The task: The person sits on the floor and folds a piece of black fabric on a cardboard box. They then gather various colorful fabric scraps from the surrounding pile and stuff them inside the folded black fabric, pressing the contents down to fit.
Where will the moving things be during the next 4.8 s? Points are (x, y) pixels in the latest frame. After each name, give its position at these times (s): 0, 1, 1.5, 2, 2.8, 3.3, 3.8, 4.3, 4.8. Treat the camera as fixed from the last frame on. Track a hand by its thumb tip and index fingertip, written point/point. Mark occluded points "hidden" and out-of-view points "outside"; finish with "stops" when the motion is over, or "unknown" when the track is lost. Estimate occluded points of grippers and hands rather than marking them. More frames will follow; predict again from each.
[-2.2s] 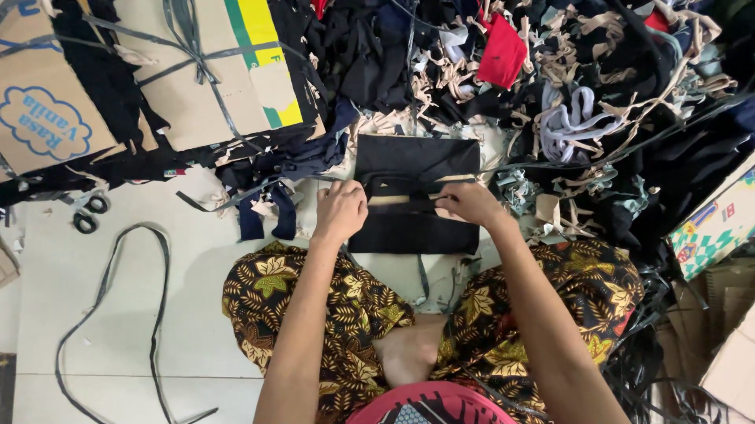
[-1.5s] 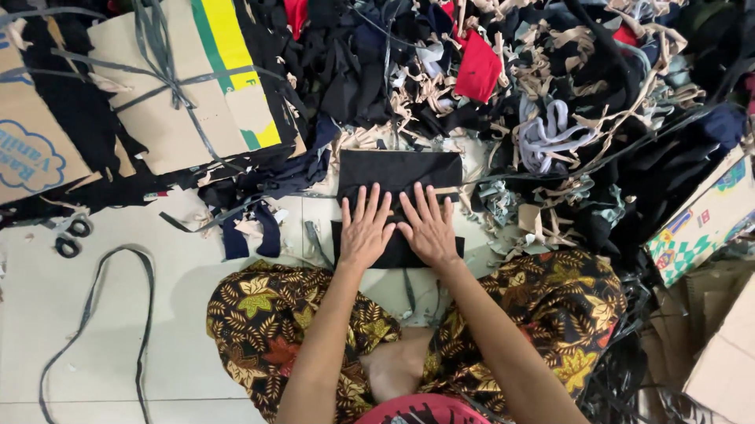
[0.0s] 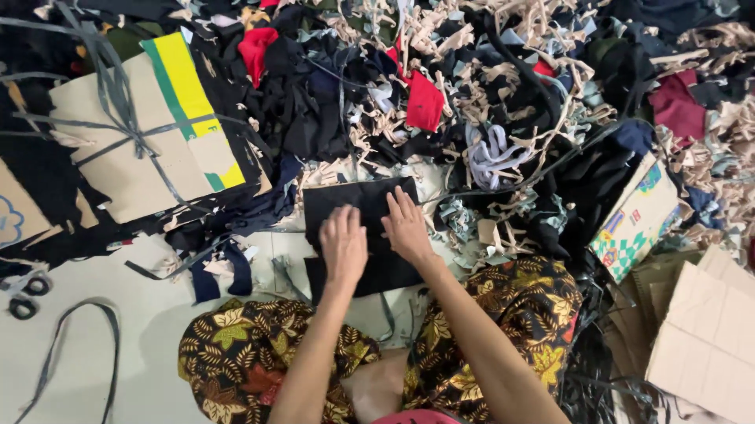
black fabric strip: hidden (485, 196) (486, 234) (446, 217) (375, 229) (375, 221) (372, 223) (373, 230) (365, 228)
left hand: (364, 230)/(357, 208) (466, 207)/(470, 174) (476, 229)/(469, 217) (379, 229)/(379, 218) (330, 228)/(322, 234) (335, 231)/(323, 225) (325, 225)/(320, 226) (319, 229)/(318, 224) (331, 229)/(323, 217)
right hand: (383, 221)/(388, 194) (482, 218)/(501, 173) (494, 242)/(490, 200) (507, 203)/(502, 185) (418, 230)/(421, 226) (418, 227)/(423, 224) (414, 217)/(418, 218) (412, 234)/(425, 223) (359, 252)/(362, 239)

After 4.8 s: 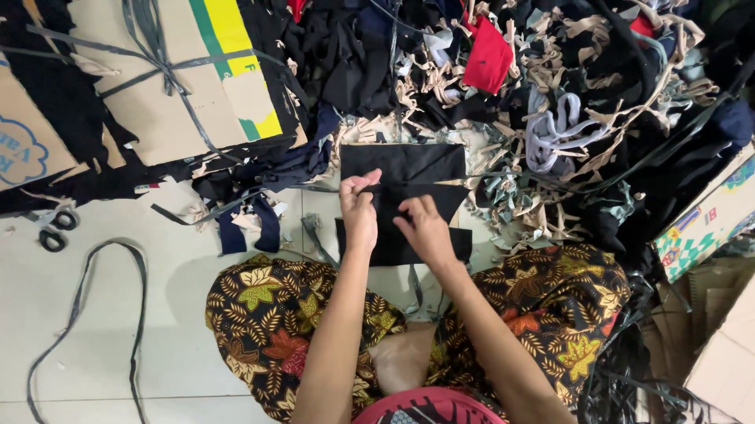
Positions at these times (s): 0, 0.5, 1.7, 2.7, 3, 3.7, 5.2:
black fabric strip: (407, 198) (399, 202) (400, 202) (405, 206) (411, 202) (417, 217) (417, 217)
left hand: (370, 195)/(363, 181) (362, 193)/(362, 180) (358, 205)/(348, 207) (364, 225)/(360, 220) (360, 221)/(363, 207) (433, 216)/(440, 207) (379, 136)/(395, 116)
right hand: (396, 222)/(402, 209) (397, 221)/(406, 214) (407, 214)/(411, 204) (385, 222)/(378, 215) (383, 223)/(372, 215) (447, 201)/(442, 191) (533, 193)/(535, 184)

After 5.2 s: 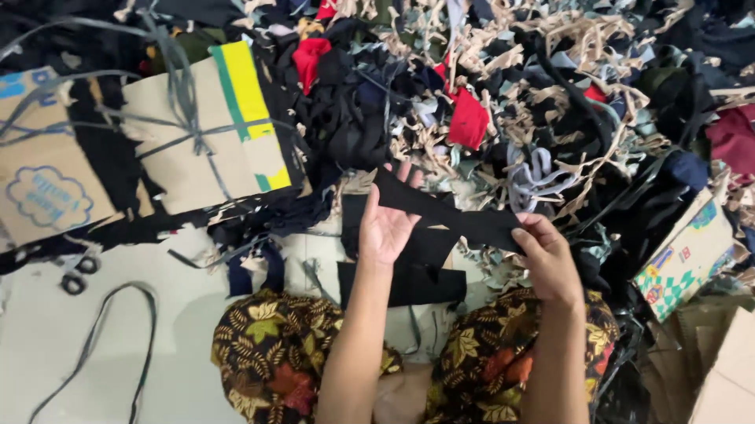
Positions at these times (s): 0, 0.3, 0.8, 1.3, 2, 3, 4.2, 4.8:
wide tapered black fabric strip: (448, 217) (406, 231) (379, 245) (381, 248) (391, 244) (377, 253) (412, 257) (395, 249)
left hand: (374, 183)/(389, 166) (328, 235)/(332, 228) (322, 265)/(315, 255) (328, 269)/(320, 254) (337, 272)/(336, 261) (331, 265)/(331, 258) (359, 265)/(362, 258) (352, 252)/(350, 246)
right hand: (514, 231)/(516, 223) (508, 235)/(504, 227) (455, 230)/(451, 215) (457, 227)/(452, 212) (476, 243)/(473, 224) (413, 243)/(406, 226) (479, 223)/(490, 212) (453, 233)/(460, 222)

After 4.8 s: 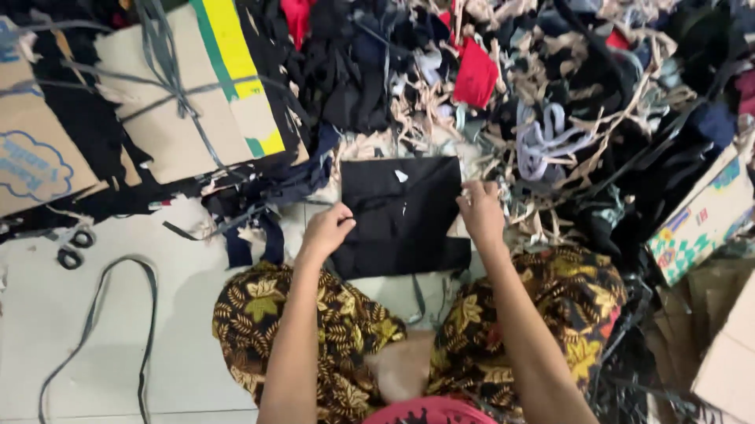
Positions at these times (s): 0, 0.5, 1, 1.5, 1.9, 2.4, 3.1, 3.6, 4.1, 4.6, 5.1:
wide tapered black fabric strip: (399, 218) (397, 220) (390, 218) (398, 217) (401, 215) (401, 215) (396, 201) stops
bunch of beige fabric scraps: hidden hidden hidden hidden hidden hidden hidden hidden (435, 115) (426, 111) (428, 101)
left hand: (354, 222)/(352, 215) (338, 229)/(334, 223) (344, 225)/(332, 223) (354, 216)/(351, 200) (347, 214)/(344, 202) (343, 215)/(348, 204) (336, 211)/(334, 204) (388, 224)/(377, 195) (388, 227)/(374, 198) (421, 141)/(422, 128) (417, 88)/(404, 95)
right hand: (459, 200)/(466, 189) (453, 199)/(462, 192) (404, 221)/(401, 216) (388, 250)/(384, 236) (374, 249)/(377, 243) (363, 253)/(372, 225) (378, 245)/(377, 229) (391, 228)/(402, 197) (390, 232)/(400, 201) (434, 127)/(427, 99) (433, 120)/(429, 103)

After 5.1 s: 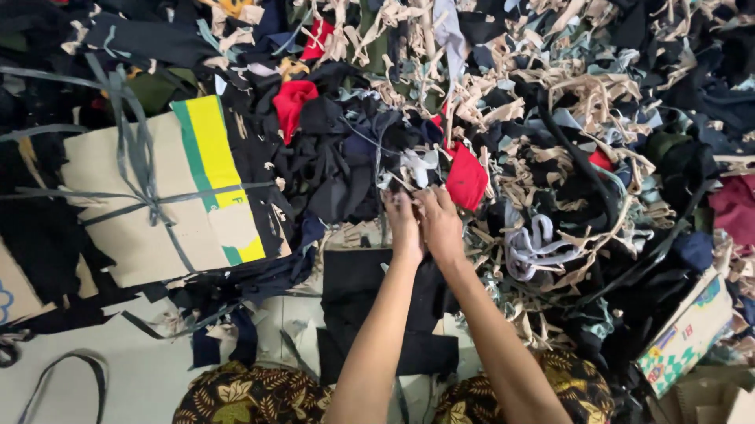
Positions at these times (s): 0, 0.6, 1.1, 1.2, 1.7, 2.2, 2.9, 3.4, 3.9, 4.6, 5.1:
red fabric scrap: (466, 177) (459, 173) (453, 170) (458, 176) (435, 194) (393, 288) (405, 306) (384, 284) (397, 280) (406, 302) (383, 280)
navy fabric scrap: hidden hidden hidden hidden hidden (392, 234) (384, 263) (375, 215) (362, 152) (357, 196) (357, 196)
olive green fabric scrap: hidden hidden hidden hidden hidden hidden hidden hidden (343, 341) (349, 406) (349, 406)
bunch of beige fabric scraps: (415, 194) (443, 154) (444, 192) (448, 183) (442, 228) (399, 361) (400, 357) (398, 349) (402, 353) (392, 366) (392, 366)
white fabric scrap: (418, 165) (452, 136) (433, 160) (435, 153) (405, 187) (397, 204) (386, 227) stops
left hand: (405, 182)/(391, 181) (395, 163)/(389, 152) (456, 223)/(440, 183) (453, 218)/(445, 176) (418, 194)/(440, 215) (390, 310)/(389, 310) (409, 335)/(405, 326) (396, 314)/(386, 298) (375, 340)/(385, 323) (397, 333)/(360, 280) (381, 269)/(375, 265)
right hand: (420, 209)/(416, 193) (492, 159)/(494, 146) (442, 193)/(450, 169) (457, 188)/(462, 164) (431, 237)/(440, 213) (392, 375)/(391, 345) (419, 250)/(414, 236) (395, 203)/(396, 191) (372, 155)/(381, 149) (395, 274)/(391, 265) (394, 309)/(388, 273)

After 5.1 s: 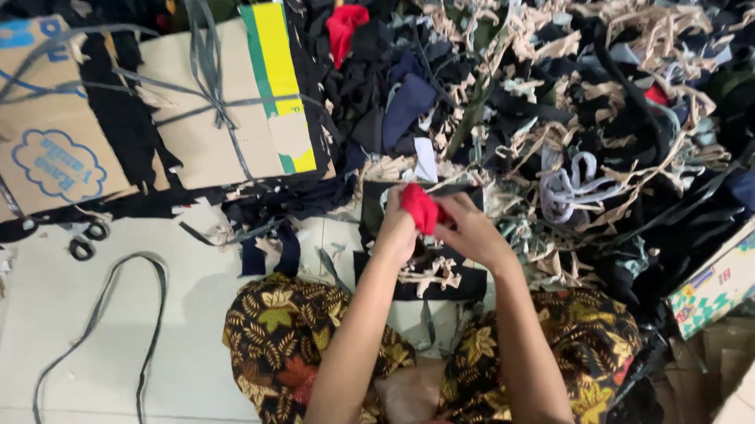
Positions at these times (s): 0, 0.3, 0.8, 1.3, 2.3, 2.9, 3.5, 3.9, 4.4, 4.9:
red fabric scrap: (421, 208) (441, 206) (381, 94) (378, 100) stops
olive green fabric scrap: (423, 230) (423, 230) (416, 230) (420, 221) (466, 247) stops
bunch of gray-green and beige scraps: hidden hidden (521, 239) (521, 239) (521, 239) (507, 234) (541, 252) (598, 298) (429, 233) (442, 226)
left hand: (419, 199)/(414, 194) (403, 243)/(392, 206) (393, 241)/(404, 218) (383, 228)/(382, 211) (420, 262)/(423, 230) (489, 250)/(491, 244) (517, 247)/(526, 235) (568, 298)/(574, 284) (402, 233)/(410, 219) (437, 232)/(444, 213)
right hand: (431, 235)/(427, 202) (454, 214)/(454, 207) (420, 142)/(423, 111) (441, 232)/(436, 225) (440, 241)/(438, 228) (494, 243)/(513, 212) (531, 266)/(537, 241) (588, 304)/(592, 278) (442, 245)/(439, 213) (498, 205)/(489, 191)

